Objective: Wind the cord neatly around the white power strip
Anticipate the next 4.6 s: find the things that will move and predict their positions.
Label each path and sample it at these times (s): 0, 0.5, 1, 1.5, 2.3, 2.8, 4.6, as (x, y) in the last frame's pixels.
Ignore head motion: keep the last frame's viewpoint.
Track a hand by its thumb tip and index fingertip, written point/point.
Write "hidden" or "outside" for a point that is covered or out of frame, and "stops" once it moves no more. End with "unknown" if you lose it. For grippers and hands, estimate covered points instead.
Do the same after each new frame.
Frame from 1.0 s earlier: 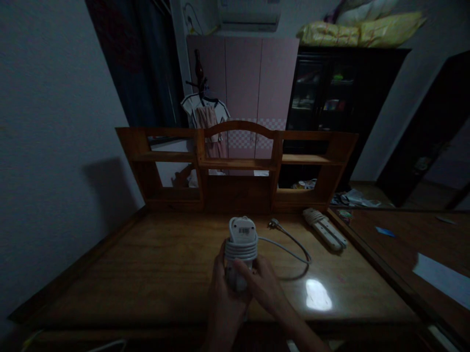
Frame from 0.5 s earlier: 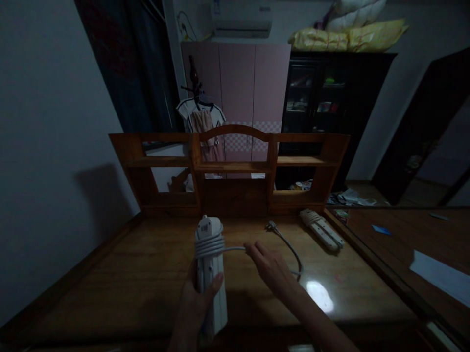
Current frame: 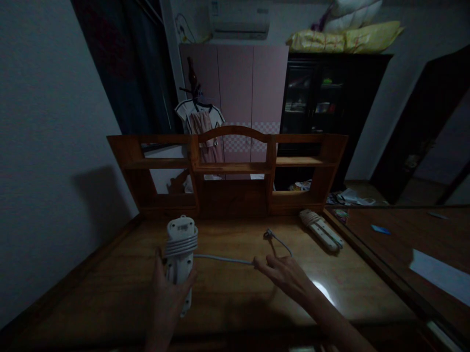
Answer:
white power strip with grey cord: (180, 262) (207, 253) (246, 272) (299, 328) (227, 261) (234, 263) (255, 292)
left hand: (193, 262)/(164, 248) (206, 268)/(193, 244) (231, 296)/(238, 258) (268, 328)/(272, 296) (233, 270)/(222, 256) (230, 279)/(221, 260) (238, 306)/(245, 277)
right hand: (270, 268)/(256, 262) (272, 267)/(265, 262) (268, 281)/(260, 280) (276, 274)/(273, 270) (267, 255)/(273, 259) (258, 278)/(260, 252) (282, 289)/(277, 294)

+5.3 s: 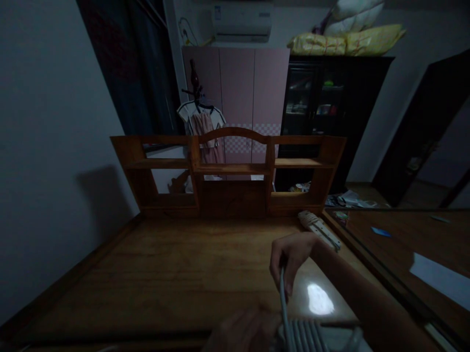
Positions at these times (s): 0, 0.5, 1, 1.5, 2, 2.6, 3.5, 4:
white power strip with grey cord: (308, 338) (244, 255) (238, 253) (243, 256) (245, 257) (253, 257) (290, 232) (294, 233)

